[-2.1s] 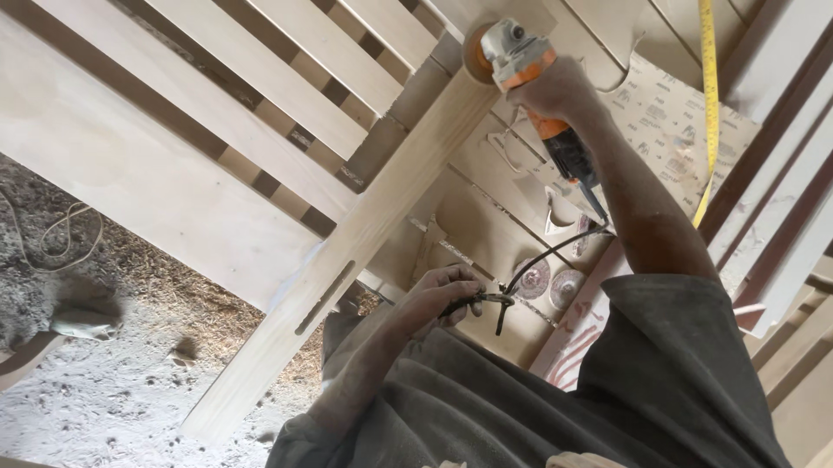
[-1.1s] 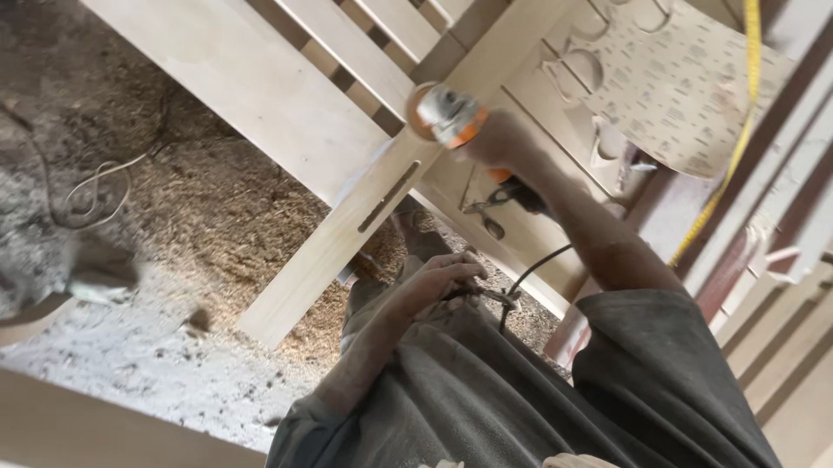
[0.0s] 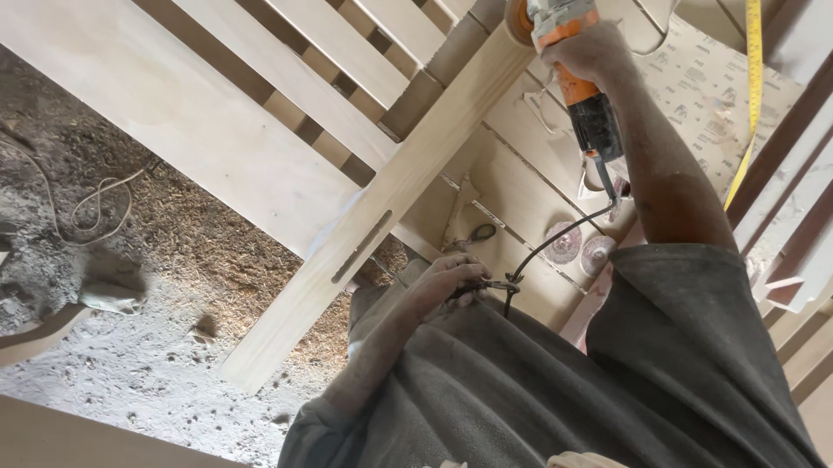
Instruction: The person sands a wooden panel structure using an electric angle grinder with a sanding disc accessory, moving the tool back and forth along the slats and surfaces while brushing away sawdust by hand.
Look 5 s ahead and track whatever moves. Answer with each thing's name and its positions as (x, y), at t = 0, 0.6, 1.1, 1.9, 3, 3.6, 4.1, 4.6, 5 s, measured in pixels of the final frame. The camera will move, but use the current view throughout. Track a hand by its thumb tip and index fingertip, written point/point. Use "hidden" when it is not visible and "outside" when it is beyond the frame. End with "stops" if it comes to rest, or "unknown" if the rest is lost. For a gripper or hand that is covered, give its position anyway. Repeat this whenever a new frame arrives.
orange angle grinder: (573, 65) (472, 208) (464, 221) (600, 55) (595, 5) (610, 44) (607, 31) (606, 1) (603, 30)
black power cord: (512, 282) (464, 369) (456, 382) (560, 231) (532, 183) stops
left hand: (478, 265)/(485, 273) (441, 326)/(450, 333) (432, 337)/(441, 345) (514, 211)/(523, 226) (494, 145)/(487, 149) outside outside outside outside
right hand: (550, 62)/(572, 52) (451, 217)/(468, 199) (441, 229)/(456, 211) (572, 54)/(587, 47) (570, 9)/(587, 2) (583, 47)/(596, 39) (579, 32)/(595, 24) (578, 3)/outside (576, 30)/(589, 16)

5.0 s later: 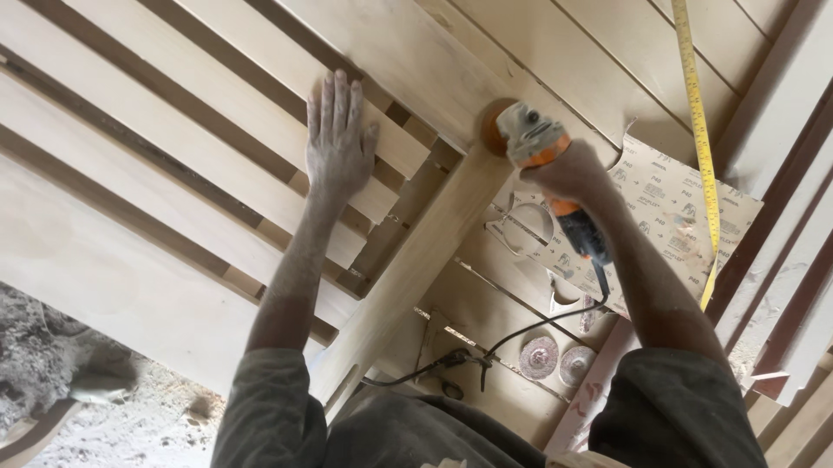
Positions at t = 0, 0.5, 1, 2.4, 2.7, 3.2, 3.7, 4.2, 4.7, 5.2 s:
orange angle grinder: (552, 178) (532, 194) (540, 186) (525, 179) (556, 163) (532, 142) (531, 137) (506, 127) (539, 179) (553, 170)
left hand: (374, 123)/(352, 81) (380, 128)/(359, 86) (379, 126)/(357, 88) (380, 125)/(357, 86) (379, 124)/(358, 84) (375, 125)/(350, 88) (366, 122)/(350, 88) (364, 122)/(352, 90) (386, 117)/(364, 75) outside
right hand: (525, 180)/(538, 162) (511, 205)/(523, 184) (517, 192)/(530, 173) (502, 185)/(513, 164) (530, 166)/(545, 148) (506, 145)/(527, 126) (505, 142)/(525, 124) (481, 130)/(502, 120) (514, 186)/(533, 170) (531, 179)/(541, 168)

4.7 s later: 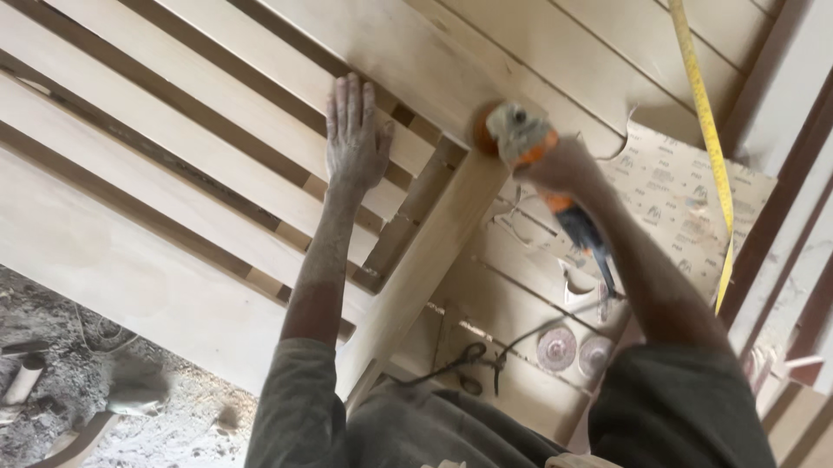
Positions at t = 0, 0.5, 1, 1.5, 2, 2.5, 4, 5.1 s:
orange angle grinder: (543, 172) (556, 161) (533, 160) (536, 207) (561, 163) (568, 175) (552, 209) (532, 223)
left hand: (390, 123)/(367, 85) outside outside (436, 101)/(431, 63) (388, 4)/outside (387, 14)/outside (390, 11)/outside unknown
right hand: (518, 179)/(536, 163) (534, 171)/(544, 160) (512, 166)/(522, 152) (517, 221)/(527, 207) (542, 180)/(554, 169) (544, 193)/(553, 182) (533, 220)/(541, 206) (515, 240)/(531, 229)

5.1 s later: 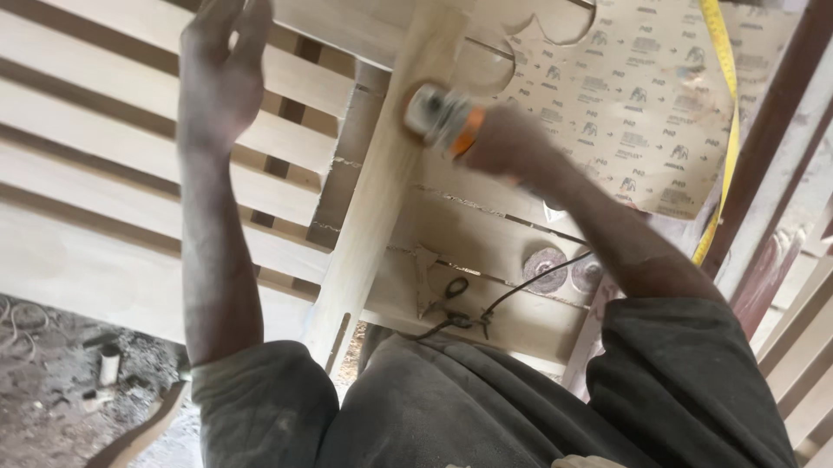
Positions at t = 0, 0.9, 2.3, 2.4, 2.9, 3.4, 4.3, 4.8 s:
orange angle grinder: (482, 143) (528, 103) (437, 260) (450, 239) (426, 277) (369, 392) (338, 430) (447, 372)
right hand: (464, 167)/(483, 150) (498, 122)/(527, 94) (418, 275)/(419, 250) (423, 249)/(419, 228) (407, 289)/(402, 267) (360, 404)/(360, 382) (336, 447)/(333, 417) (423, 369)/(414, 346)

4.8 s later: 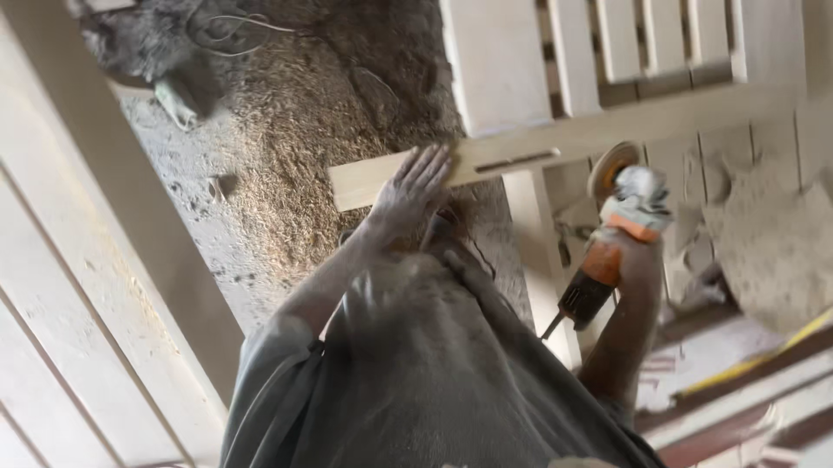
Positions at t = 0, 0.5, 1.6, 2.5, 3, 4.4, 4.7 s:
orange angle grinder: (614, 241) (680, 335) (684, 302) (696, 276) (696, 284) (654, 296) (641, 297)
left hand: (446, 193)/(451, 154) (638, 160)/(660, 127) unknown
right hand: (606, 220)/(609, 204) (677, 332)/(681, 315) (673, 279)/(669, 270) (698, 272)/(692, 261) (698, 281)/(695, 268) (653, 292)/(651, 273) (642, 295)/(640, 275)

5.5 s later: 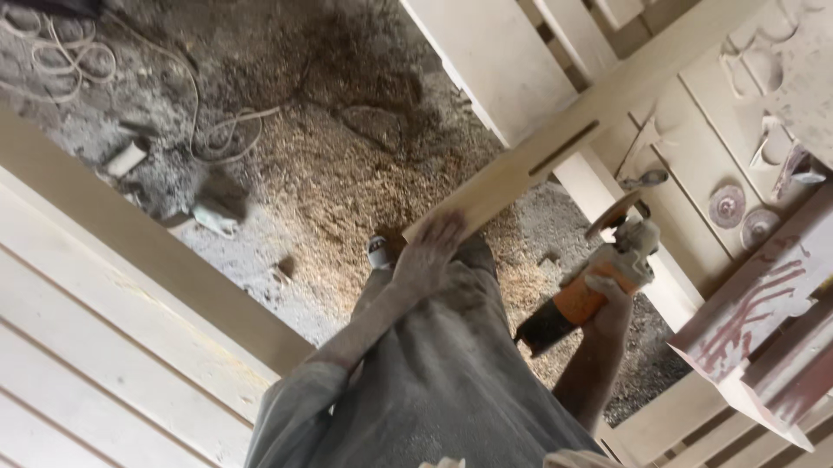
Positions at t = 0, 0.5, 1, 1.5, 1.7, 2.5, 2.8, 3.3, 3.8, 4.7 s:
orange angle grinder: (596, 283) (577, 262) (455, 263) (418, 191) (406, 160) (368, 21) (374, 21) (382, 33) stops
left hand: (453, 252)/(463, 222) (429, 163)/(420, 143) (394, 229)/(402, 238) (341, 189)/(393, 188) (338, 151)/(385, 151) outside/(349, 5) outside/(355, 6) (337, 4)/(356, 12) (342, 12)/(355, 12) (340, 8)/(348, 4)
right hand: (592, 280)/(592, 254) (578, 262)/(584, 240) (460, 256)/(477, 244) (415, 184)/(431, 183) (403, 150)/(417, 149) (369, 11)/(386, 22) (376, 12)/(391, 22) (386, 23)/(401, 35) stops

